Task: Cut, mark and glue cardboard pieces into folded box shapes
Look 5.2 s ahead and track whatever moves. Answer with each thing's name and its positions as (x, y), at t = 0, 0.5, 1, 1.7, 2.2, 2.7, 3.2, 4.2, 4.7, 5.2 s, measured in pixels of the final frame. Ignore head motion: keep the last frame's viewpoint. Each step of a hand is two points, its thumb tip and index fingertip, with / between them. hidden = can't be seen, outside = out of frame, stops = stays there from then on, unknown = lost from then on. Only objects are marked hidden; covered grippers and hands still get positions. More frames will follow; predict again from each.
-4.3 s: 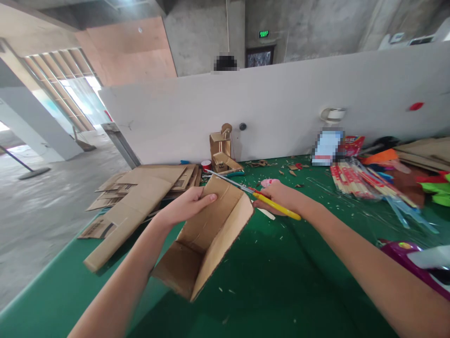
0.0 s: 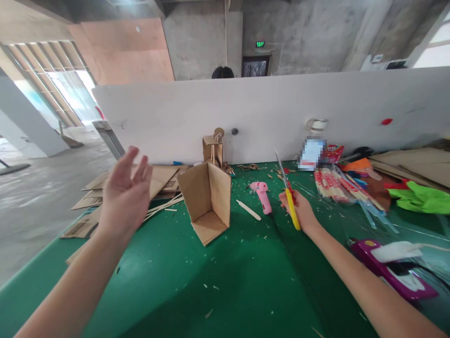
folded three-sided cardboard box: (206, 201) (207, 202) (212, 192) (209, 191) (213, 195) stops
pink hot glue gun: (262, 193) (262, 193) (262, 193) (262, 193) (262, 192) (247, 201) (222, 179) (223, 182) (223, 185) (224, 186)
left hand: (160, 180)/(141, 152) (200, 191)/(196, 179) (207, 189)/(194, 165) (207, 198)/(198, 166) (203, 203)/(206, 177) stops
right hand: (278, 195)/(282, 196) (275, 197)/(280, 198) (281, 196)/(289, 196) (287, 201)/(297, 201) (259, 201)/(259, 197) (242, 208)/(245, 219) (217, 189)/(223, 190) (217, 189)/(225, 194) (218, 193)/(226, 198) (219, 195)/(227, 200)

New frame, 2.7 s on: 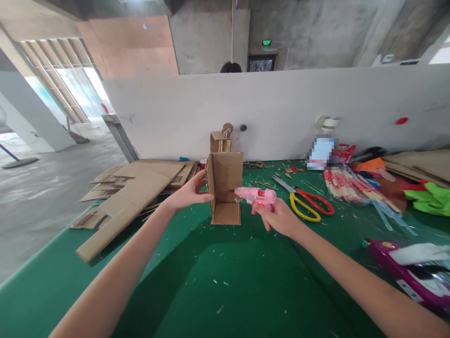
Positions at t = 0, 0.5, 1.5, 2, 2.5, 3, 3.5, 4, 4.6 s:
pink hot glue gun: (259, 196) (234, 173) (234, 176) (234, 179) (234, 181) (233, 194) (231, 202) stops
right hand: (254, 203)/(256, 215) (229, 183)/(235, 184) (228, 183)/(236, 189) (229, 187)/(237, 192) (230, 189)/(238, 195) (229, 202)/(237, 206) (230, 208)/(237, 211) (230, 211)/(238, 213) (230, 208)/(235, 210)

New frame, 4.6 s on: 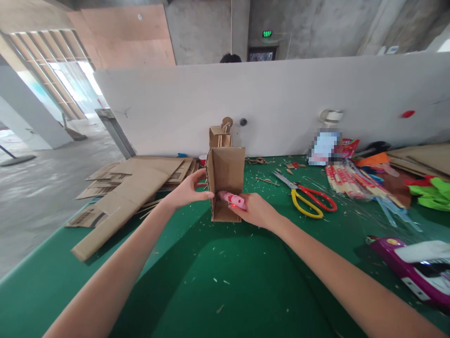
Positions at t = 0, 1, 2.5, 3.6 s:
folded three-sided cardboard box: (226, 183) (225, 183) (216, 181) (216, 181)
pink hot glue gun: (233, 199) (231, 199) (262, 186) (262, 186)
left hand: (214, 196)/(217, 172) (215, 195)/(217, 172) (207, 192)/(209, 176) (207, 195)/(213, 181)
right hand: (230, 206)/(235, 208) (226, 205)/(235, 212) (228, 194)/(230, 188) (237, 188)/(233, 194)

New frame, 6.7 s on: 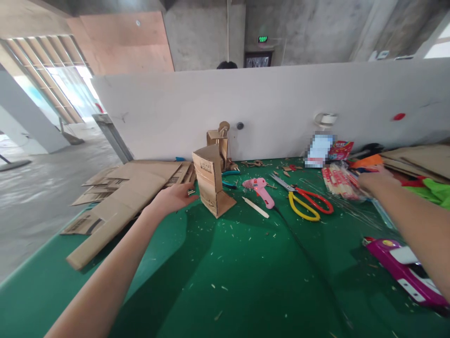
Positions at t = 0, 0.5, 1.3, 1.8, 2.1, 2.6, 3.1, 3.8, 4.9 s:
pink hot glue gun: (259, 189) (259, 189) (259, 189) (259, 188) (258, 188) (257, 186) (257, 185) (263, 178) (236, 196)
long translucent glue stick: hidden hidden (351, 190) (366, 210) (369, 211) (350, 230) (340, 143) (352, 214) (316, 163)
left hand: (199, 196)/(198, 189) (199, 198)/(199, 193) (211, 189)/(214, 186) (264, 196)/(252, 195) (270, 195)/(265, 204) (270, 196)/(268, 206) (270, 197)/(267, 203) (275, 197)/(274, 199) unknown

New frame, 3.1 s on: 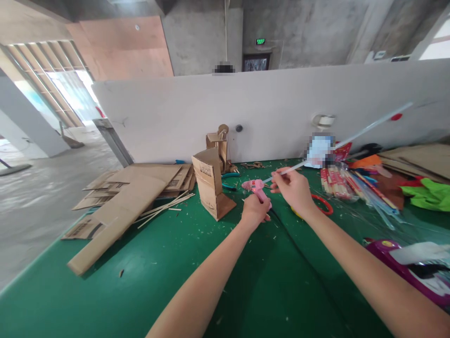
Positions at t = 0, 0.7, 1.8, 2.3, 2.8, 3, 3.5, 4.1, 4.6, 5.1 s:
folded three-sided cardboard box: (211, 183) (211, 183) hidden (225, 185) (227, 185) (224, 184) (215, 183) (215, 188) stops
pink hot glue gun: (257, 188) (263, 181) (236, 199) (234, 202) (235, 204) (236, 207) (243, 200) (255, 204) (243, 210) (247, 211)
long translucent glue stick: (337, 146) (351, 217) (314, 166) (334, 186) (302, 175) (329, 181) (334, 178) (343, 218) (337, 229) (338, 241)
right hand: (271, 174)/(274, 176) (263, 184)/(267, 181) (235, 204)/(246, 217) (231, 207)/(246, 219) (232, 211)/(246, 221) (234, 214)/(250, 224) (241, 208)/(259, 216) (254, 212)/(240, 207) (245, 217)/(231, 211) (247, 218)/(241, 214)

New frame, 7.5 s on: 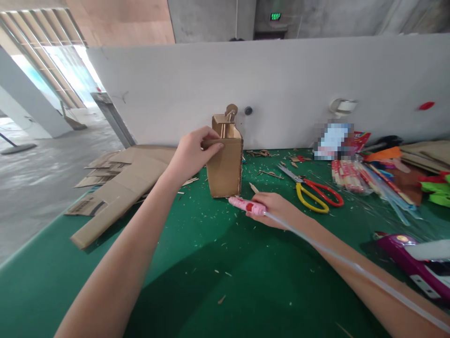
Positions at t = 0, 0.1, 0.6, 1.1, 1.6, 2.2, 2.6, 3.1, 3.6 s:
pink hot glue gun: (248, 206) (245, 208) (237, 212) (239, 209) (245, 208) (248, 207) (256, 199) (255, 199) (257, 195)
long translucent glue stick: (348, 264) (337, 269) (299, 275) (305, 272) (327, 271) (346, 260) (358, 241) (355, 249) (352, 257)
left hand: (220, 145)/(221, 140) (223, 146)/(224, 144) (228, 149)/(227, 152) (228, 149)/(227, 152) (227, 149)/(226, 152) (226, 149)/(225, 153) (224, 147)/(224, 153) stops
right hand: (248, 214)/(253, 210) (246, 216)/(250, 211) (241, 217)/(248, 214) (244, 215)/(251, 212) (250, 212)/(255, 209) (251, 210)/(257, 210) (253, 206)/(263, 207) (255, 204)/(262, 204) (256, 201)/(262, 200)

